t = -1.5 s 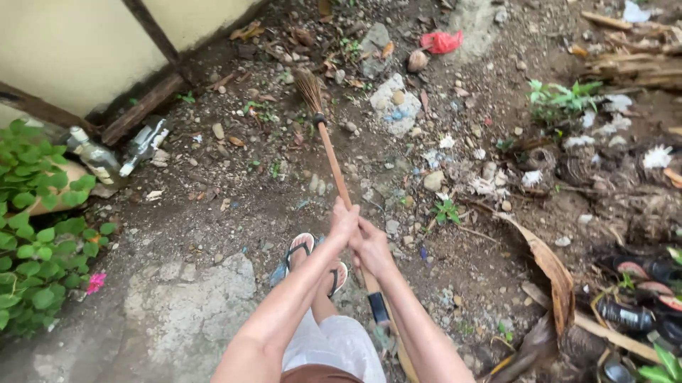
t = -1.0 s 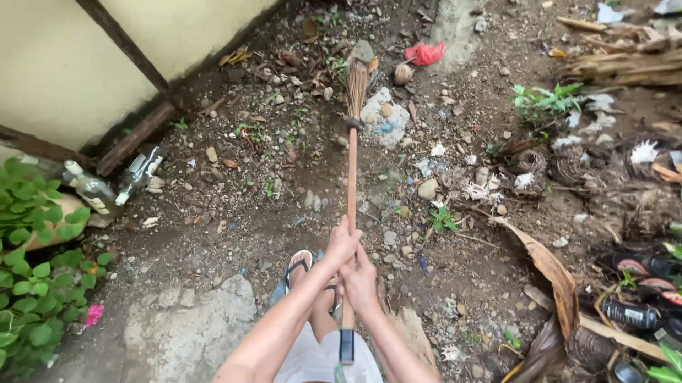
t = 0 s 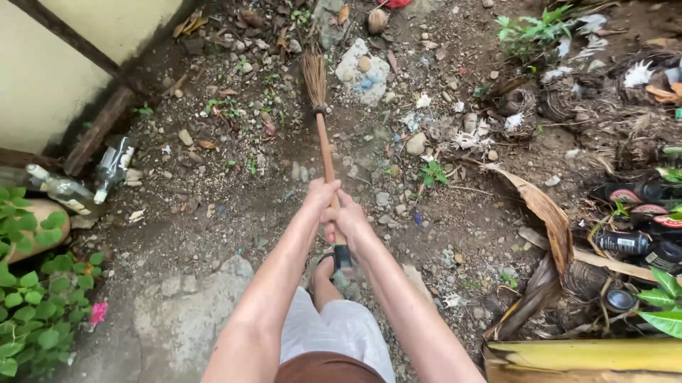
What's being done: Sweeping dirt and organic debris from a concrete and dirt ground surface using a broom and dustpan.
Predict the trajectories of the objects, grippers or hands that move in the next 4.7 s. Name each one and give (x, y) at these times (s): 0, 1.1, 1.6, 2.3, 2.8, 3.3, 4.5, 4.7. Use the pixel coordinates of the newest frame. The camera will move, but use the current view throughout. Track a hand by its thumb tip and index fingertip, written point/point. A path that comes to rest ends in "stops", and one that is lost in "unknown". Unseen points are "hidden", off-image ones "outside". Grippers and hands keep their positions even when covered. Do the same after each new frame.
stick broom with wooden handle: (327, 157) (327, 152) (344, 129) (356, 167) (342, 162) (340, 214) (339, 234) (295, 257)
left hand: (338, 181)/(336, 183) (337, 193)/(334, 200) (349, 193)/(347, 197) (357, 227)/(352, 232) (359, 229)/(352, 234) (368, 267)/(359, 266) (357, 260)/(348, 266) (319, 278)/(317, 285)
right hand: (322, 216)/(327, 189) (333, 210)/(333, 197) (348, 217)/(351, 199) (355, 253)/(358, 236) (361, 259)/(361, 241) (370, 284)/(363, 271) (338, 328)/(346, 306) (301, 349)/(311, 324)

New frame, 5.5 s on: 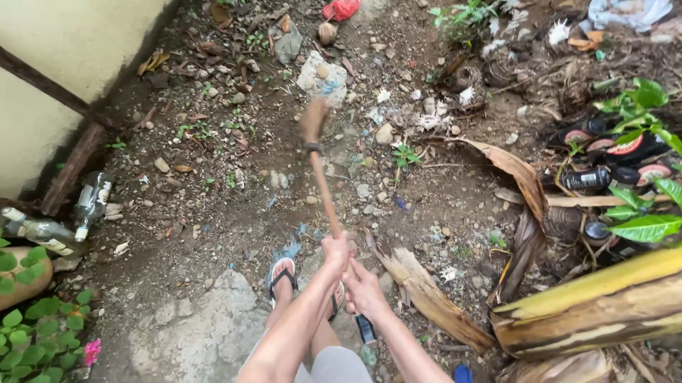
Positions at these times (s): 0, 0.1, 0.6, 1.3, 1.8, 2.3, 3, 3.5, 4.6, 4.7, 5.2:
stick broom with wooden handle: (329, 207) (314, 204) (334, 192) (336, 224) (419, 251) (345, 242) (333, 226) (270, 213) (270, 179) (254, 182) (241, 187)
left hand: (347, 230)/(344, 237) (335, 233)/(332, 240) (345, 221)/(344, 229) (359, 270)/(356, 276) (428, 292)/(419, 293) (361, 283)/(359, 292) (353, 260)/(350, 267) (309, 252)/(304, 259) (291, 208)/(289, 217) (279, 206)/(278, 214) (283, 229)/(282, 239)
right hand: (344, 274)/(347, 257) (340, 280)/(343, 261) (344, 264)/(348, 247) (366, 332)/(369, 306) (419, 352)/(426, 334) (367, 339)/(370, 316) (351, 310)/(356, 290) (320, 311)/(320, 287) (286, 248)/(290, 231) (276, 242)/(279, 225) (298, 281)/(299, 258)

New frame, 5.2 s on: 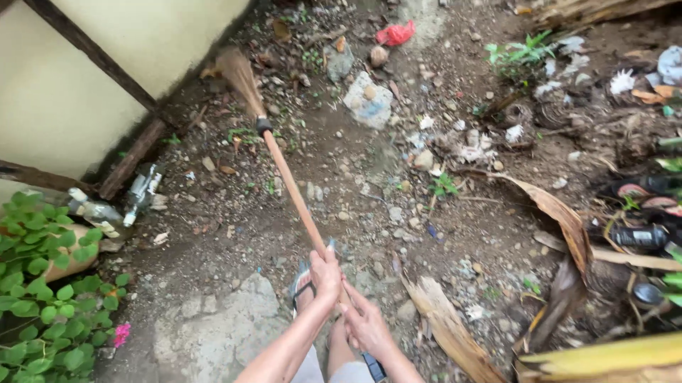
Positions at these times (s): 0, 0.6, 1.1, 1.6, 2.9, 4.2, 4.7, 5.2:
stick broom with wooden handle: (298, 200) (409, 275) (356, 249) (394, 282) (344, 185) (304, 53) (335, 52) (315, 66)
left hand: (331, 247)/(329, 257) (421, 315)/(410, 319) (377, 277)/(371, 284) (415, 317)/(403, 320) (370, 201)/(364, 210) (347, 75)/(348, 87) (369, 76)/(367, 86) (364, 86)/(361, 96)
right hand: (343, 308)/(346, 283) (417, 381)/(421, 358) (386, 334)/(388, 313) outside/(425, 361) (380, 270)/(380, 236) (384, 81)/(370, 74) (397, 83)/(387, 75) (399, 77)/(385, 73)

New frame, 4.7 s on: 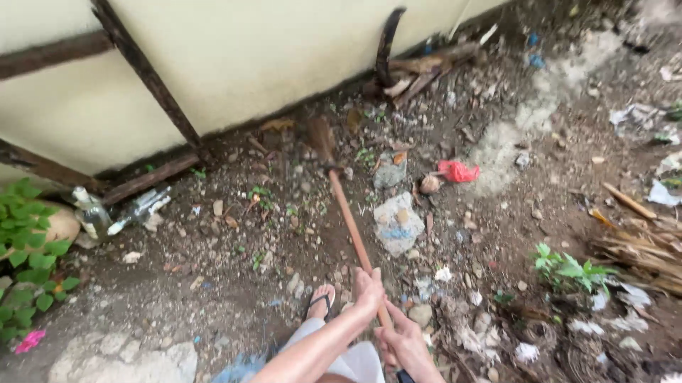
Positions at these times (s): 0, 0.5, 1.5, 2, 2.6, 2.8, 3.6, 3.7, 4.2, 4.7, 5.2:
stick broom with wooden handle: (354, 231) (325, 235) (362, 216) (310, 245) (333, 222) (335, 227) (335, 217) (331, 217) (351, 203) (353, 225) (349, 269)
left hand: (378, 266)/(372, 271) (365, 275)/(358, 281) (374, 255)/(360, 256) (337, 268)/(332, 276) (358, 266)/(347, 270) (364, 277)/(352, 282) (356, 263)/(346, 266) (354, 252)/(344, 255) (366, 243)/(357, 248) (366, 254)/(358, 259) (381, 299)/(377, 305)
right hand: (381, 334)/(383, 302) (381, 339)/(380, 305) (365, 313)/(374, 287) (352, 330)/(350, 295) (366, 325)/(366, 298) (371, 338)/(371, 309) (357, 320)/(362, 294) (359, 303)/(361, 279) (360, 296)/(367, 271) (366, 287)/(359, 281) (405, 361)/(394, 338)

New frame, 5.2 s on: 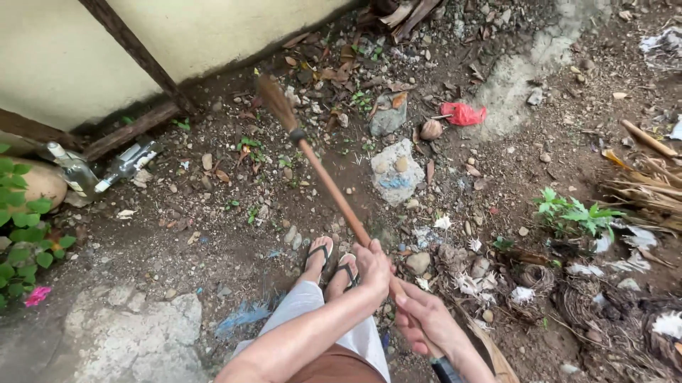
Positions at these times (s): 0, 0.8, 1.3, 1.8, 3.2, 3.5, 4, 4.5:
stick broom with wooden handle: (343, 207) (364, 186) (389, 179) (386, 176) (349, 164) (331, 149) (412, 189) (411, 206)
left hand: (378, 237)/(374, 243) (385, 225)/(377, 228) (394, 227)/(385, 222) (392, 236)/(385, 236) (352, 199)/(344, 195) (344, 189)/(337, 190) (405, 233)/(401, 227) (415, 248)/(404, 244)
right hand: (400, 293)/(390, 272) (387, 263)/(383, 250) (389, 269)/(392, 250) (387, 277)/(390, 259) (342, 236)/(347, 220) (340, 222)/(339, 209) (386, 266)/(393, 251) (412, 290)/(416, 273)

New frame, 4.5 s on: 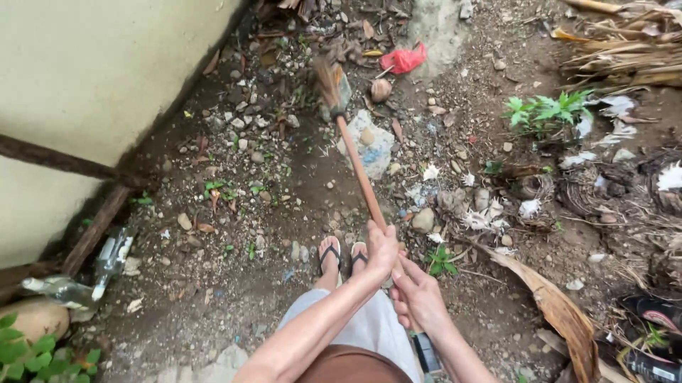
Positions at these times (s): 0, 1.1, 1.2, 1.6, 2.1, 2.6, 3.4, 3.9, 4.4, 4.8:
stick broom with wooden handle: (368, 191) (341, 181) (327, 178) (345, 179) (255, 171) (249, 165) (269, 159) (294, 150) (266, 180) (306, 135)
left hand: (392, 227)/(382, 227) (370, 211)/(362, 215) (357, 205)/(350, 211) (362, 216)/(356, 214) (283, 201)/(263, 199) (271, 204)/(264, 201) (293, 191)/(286, 190) (315, 196)/(311, 194) (301, 204)/(297, 209) (335, 169)/(327, 171)
right hand: (395, 274)/(395, 255) (383, 260)/(375, 242) (370, 249)/(364, 235) (354, 263)/(356, 242) (285, 235)/(281, 228) (261, 239)/(259, 224) (288, 224)/(287, 209) (306, 235)/(310, 214) (312, 237)/(306, 226) (332, 204)/(328, 194)

